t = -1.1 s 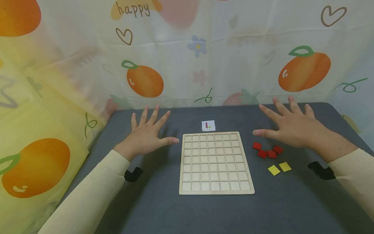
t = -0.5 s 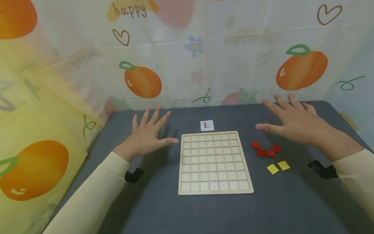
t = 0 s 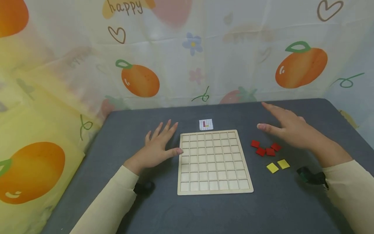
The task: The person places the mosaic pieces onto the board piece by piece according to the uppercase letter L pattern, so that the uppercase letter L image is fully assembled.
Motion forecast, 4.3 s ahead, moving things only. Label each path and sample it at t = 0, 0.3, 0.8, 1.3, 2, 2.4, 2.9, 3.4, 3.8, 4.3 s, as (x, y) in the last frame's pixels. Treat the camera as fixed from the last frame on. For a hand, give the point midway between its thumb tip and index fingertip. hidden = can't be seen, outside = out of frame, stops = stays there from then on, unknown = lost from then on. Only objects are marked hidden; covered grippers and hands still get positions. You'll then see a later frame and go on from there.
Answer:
red square mosaic tile: (255, 144) (255, 144) (255, 144) (255, 143) (256, 139) (249, 139) (233, 146) (216, 143) (205, 140) (201, 143)
left hand: (177, 136) (182, 145) (187, 157) unknown
right hand: (256, 114) (255, 118) (254, 131) (250, 143) (250, 139) (244, 139) (229, 145) (212, 143) (202, 139) (199, 140)

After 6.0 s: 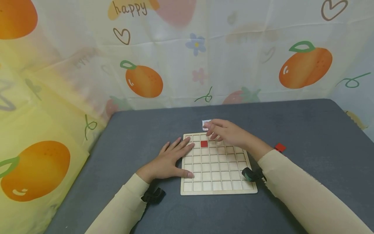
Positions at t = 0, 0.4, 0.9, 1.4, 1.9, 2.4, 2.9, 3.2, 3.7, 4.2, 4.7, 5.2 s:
red square mosaic tile: (280, 148) (280, 148) (280, 148) (280, 148) (280, 148) (280, 148) (280, 145) (282, 141) (278, 139) (268, 141) (259, 147) (245, 151)
right hand: (201, 126) (212, 120) (237, 122) (265, 122) (279, 130) (274, 141) (275, 145) (275, 141) (273, 138) (263, 141) (253, 145) (240, 150)

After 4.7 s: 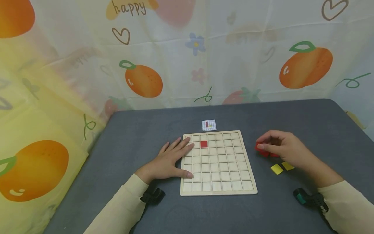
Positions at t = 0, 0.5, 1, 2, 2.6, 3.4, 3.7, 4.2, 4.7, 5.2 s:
red square mosaic tile: (259, 148) (245, 151) (222, 148) (204, 151) stops
right hand: (253, 146) (240, 150) (218, 148) (202, 148) (202, 150) (205, 139) (215, 134) (240, 130) (262, 129) (261, 140)

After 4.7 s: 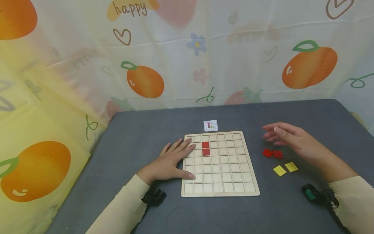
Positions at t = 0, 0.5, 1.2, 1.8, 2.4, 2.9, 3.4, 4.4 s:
red square mosaic tile: (267, 153) (267, 153) (266, 153) (268, 148) (264, 145) (255, 151) (238, 158) (210, 156)
right hand: (264, 130) (263, 141) (261, 153) (262, 147) (259, 144) (250, 149) (234, 156) (206, 155)

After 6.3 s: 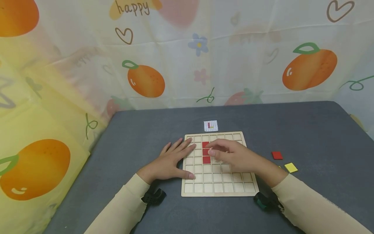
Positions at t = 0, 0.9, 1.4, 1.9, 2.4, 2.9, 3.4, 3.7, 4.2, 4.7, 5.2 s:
red square mosaic tile: (277, 155) (277, 155) (277, 155) (277, 155) (277, 155) (276, 153) (275, 146) (272, 144) (264, 147) (256, 152) (246, 158)
right hand: (205, 151) (246, 135) (267, 131) (270, 141) (267, 149) (268, 154) (267, 149) (264, 148) (257, 149) (250, 152) (240, 158)

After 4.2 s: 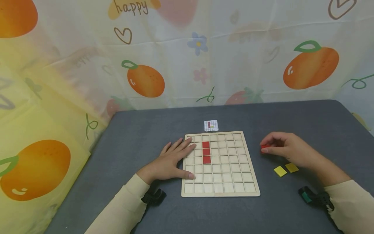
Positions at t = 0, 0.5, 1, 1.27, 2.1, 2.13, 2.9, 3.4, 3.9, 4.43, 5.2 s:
red square mosaic tile: (265, 147) (257, 152) (246, 158) (237, 161) (210, 167) (210, 167) stops
right hand: (257, 149) (250, 152) (240, 158) (232, 161) (207, 164) (206, 165) (204, 166) (203, 167) (202, 157) (219, 141) (257, 138)

